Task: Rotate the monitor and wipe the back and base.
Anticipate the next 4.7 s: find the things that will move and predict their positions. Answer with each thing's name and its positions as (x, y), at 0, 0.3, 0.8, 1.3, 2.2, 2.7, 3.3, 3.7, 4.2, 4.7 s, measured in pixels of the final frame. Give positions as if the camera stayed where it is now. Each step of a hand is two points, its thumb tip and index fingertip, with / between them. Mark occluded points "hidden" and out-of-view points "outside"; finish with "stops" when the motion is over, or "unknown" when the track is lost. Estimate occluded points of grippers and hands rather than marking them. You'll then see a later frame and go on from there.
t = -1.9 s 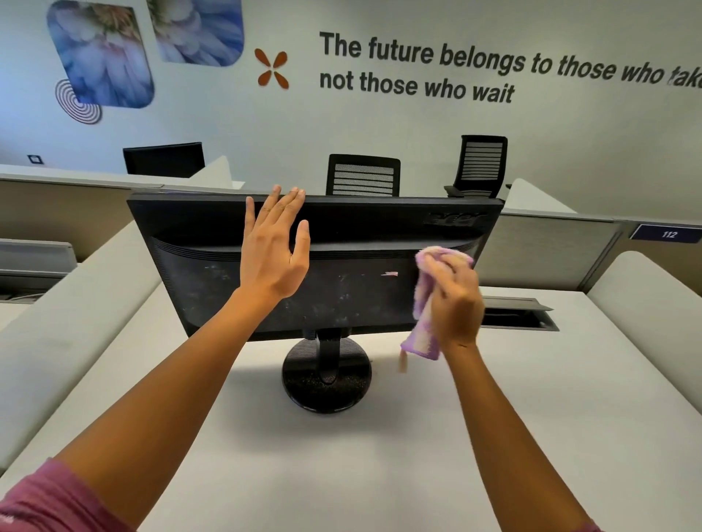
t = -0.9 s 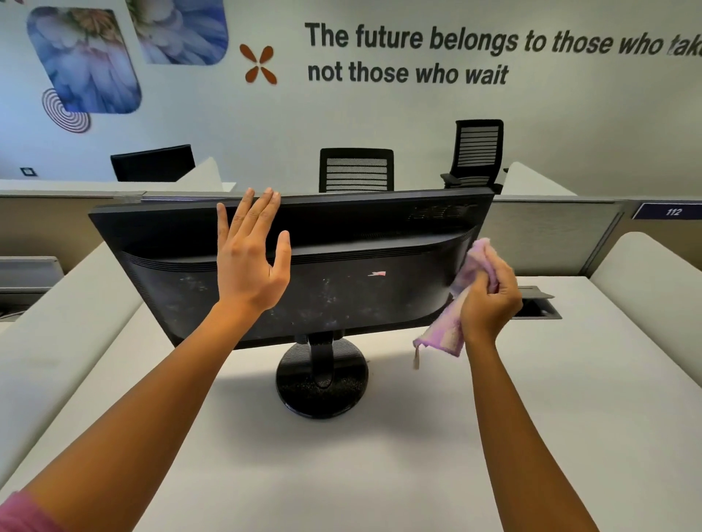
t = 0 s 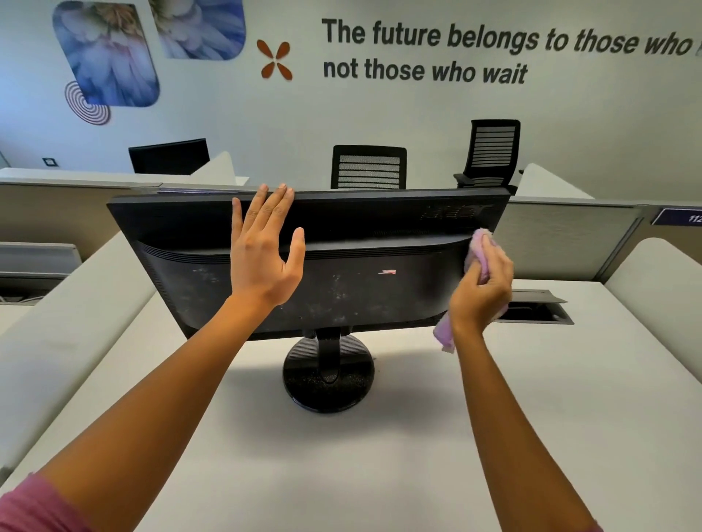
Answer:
purple and pink cleaning rag: (466, 280) (394, 332) (479, 271) (480, 287) (411, 314) (447, 273) (427, 313) (440, 310) (403, 274) (399, 309)
right hand: (479, 265)/(484, 244) (429, 293)/(421, 268) (481, 258)/(489, 239) (495, 273)/(508, 256) (387, 332)/(392, 308) (402, 283)/(413, 259) (436, 337)/(412, 309) (461, 282)/(467, 265) (374, 281)/(385, 255) (379, 322)/(341, 316)

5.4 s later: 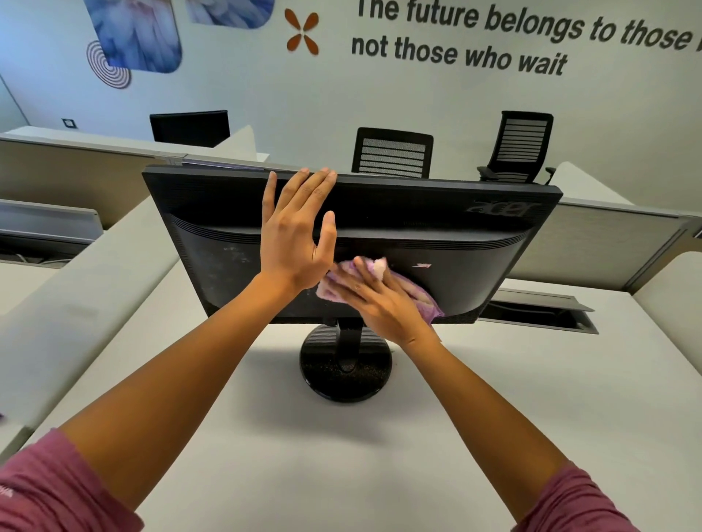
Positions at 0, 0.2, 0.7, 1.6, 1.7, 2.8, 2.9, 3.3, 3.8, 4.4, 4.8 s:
purple and pink cleaning rag: (384, 283) (403, 316) (352, 246) (333, 281) (325, 261) (274, 272) (249, 246) (249, 260) (257, 276) (260, 311) (233, 279)
left hand: (326, 210)/(328, 174) (325, 212)/(329, 175) (284, 202)/(278, 155) (194, 194)/(203, 162) (194, 192)/(206, 162) (157, 183)/(178, 156) (153, 180)/(178, 156) (131, 174)/(176, 159) (107, 157)/(164, 155) (112, 166)/(162, 157) (121, 171)/(164, 156)
right hand: (365, 287)/(332, 271) (372, 326)/(337, 319) (361, 254)/(329, 236) (347, 282)/(315, 276) (337, 263)/(302, 255) (284, 273)/(247, 265) (259, 249)/(223, 233) (205, 271)/(179, 253) (243, 281)/(211, 268) (220, 325)/(201, 304) (202, 292)/(181, 274)

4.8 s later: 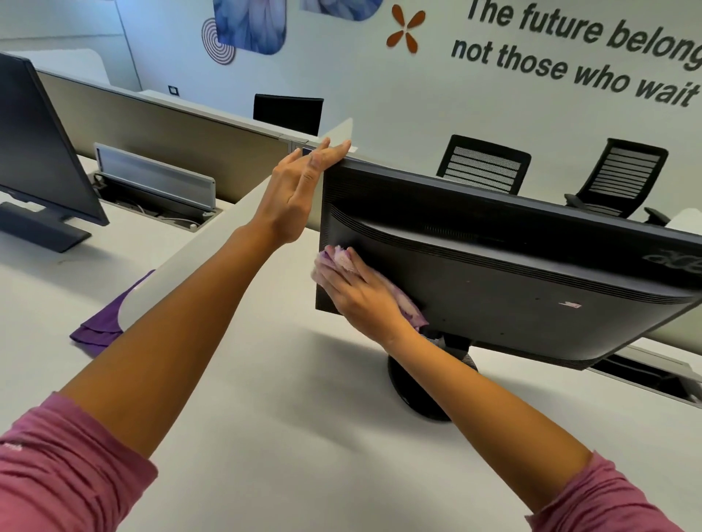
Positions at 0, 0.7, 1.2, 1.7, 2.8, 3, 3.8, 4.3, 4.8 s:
purple and pink cleaning rag: (367, 276) (371, 242) (361, 291) (361, 295) (551, 297) (524, 290) (612, 313) (674, 341) (540, 298)
left hand: (314, 159)/(346, 149) (316, 159)/(345, 148) (318, 158)/(344, 147) (322, 158)/(343, 145) (362, 180)/(341, 136) (364, 183)/(339, 137) (483, 221)/(459, 167) (515, 222)/(497, 177) (512, 219)/(498, 178)
right hand: (338, 282)/(320, 261) (343, 244)/(323, 220) (320, 293)/(315, 291) (343, 305)/(324, 295) (548, 295)/(533, 268) (519, 283)/(505, 259) (596, 317)/(606, 284) (695, 332)/outside (546, 263)/(527, 251)

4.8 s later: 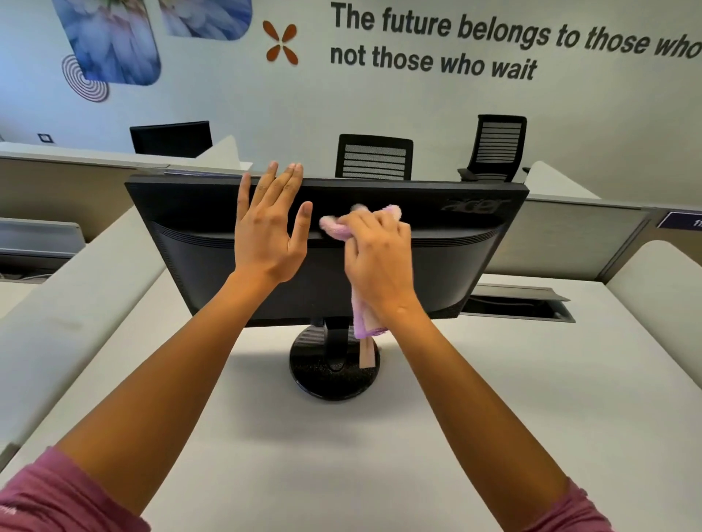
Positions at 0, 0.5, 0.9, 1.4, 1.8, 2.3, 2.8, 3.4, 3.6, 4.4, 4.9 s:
purple and pink cleaning rag: (362, 263) (458, 274) (433, 295) (359, 410) (350, 403) (354, 413) (371, 385) (360, 416) (383, 400) (332, 442) (314, 441)
right hand: (356, 231)/(343, 224) (489, 250)/(487, 224) (466, 281)/(475, 268) (357, 371)/(349, 356) (336, 386)/(327, 366) (348, 379)/(337, 364) (368, 350)/(362, 332) (359, 385)/(340, 369) (375, 368)/(353, 358) (326, 399)/(301, 385) (305, 394)/(285, 377)

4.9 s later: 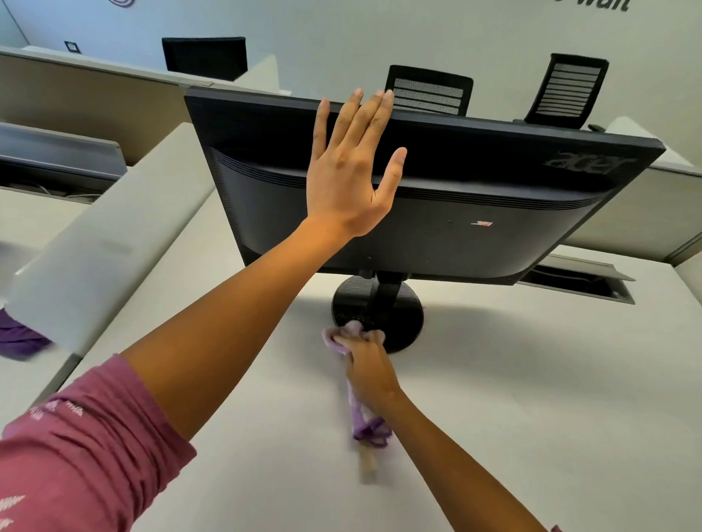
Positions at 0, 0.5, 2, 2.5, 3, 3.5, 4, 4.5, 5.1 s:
purple and pink cleaning rag: (358, 389) (356, 343) (375, 369) (354, 343) (382, 372) (418, 361) (376, 402) (412, 377) (431, 339)
right hand: (351, 344)/(332, 325) (352, 321)/(354, 291) (367, 352)/(347, 343) (354, 329)/(333, 309) (385, 355)/(359, 341) (413, 329)/(399, 306) (357, 350)/(340, 350) (412, 323)/(410, 322) (428, 305)/(414, 292)

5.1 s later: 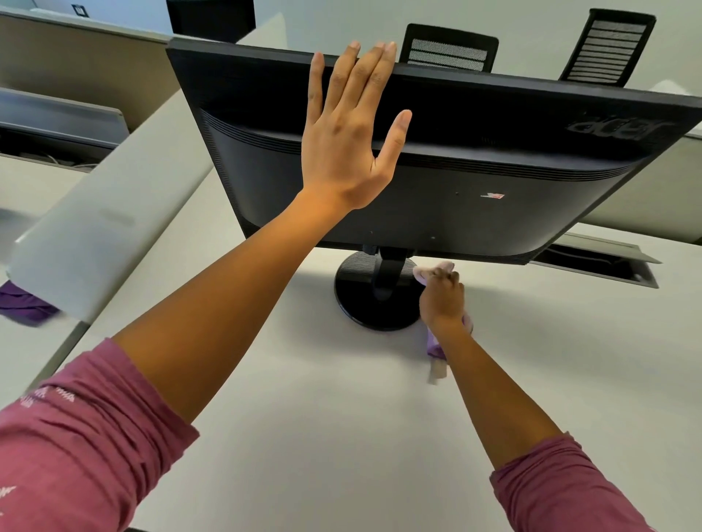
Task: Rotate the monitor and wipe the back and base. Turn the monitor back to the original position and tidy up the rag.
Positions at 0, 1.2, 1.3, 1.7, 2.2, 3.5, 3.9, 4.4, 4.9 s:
purple and pink cleaning rag: (435, 318) (403, 366) (393, 354) (392, 367) (398, 377) (653, 445) (617, 443) stops
left hand: (398, 106)/(377, 49) (400, 109)/(381, 49) (400, 109)/(381, 50) (399, 110)/(382, 50) (401, 111)/(382, 51) (406, 103)/(380, 47) (408, 104)/(379, 45) (405, 107)/(381, 44) (256, 65)/(220, 20)
right hand: (434, 284)/(421, 270) (382, 324)/(370, 326) (383, 323)/(365, 315) (382, 337)/(359, 325) (389, 337)/(375, 321) (645, 404)/(634, 383) (582, 414)/(565, 384) (517, 299)/(555, 273) (404, 246)/(461, 214)

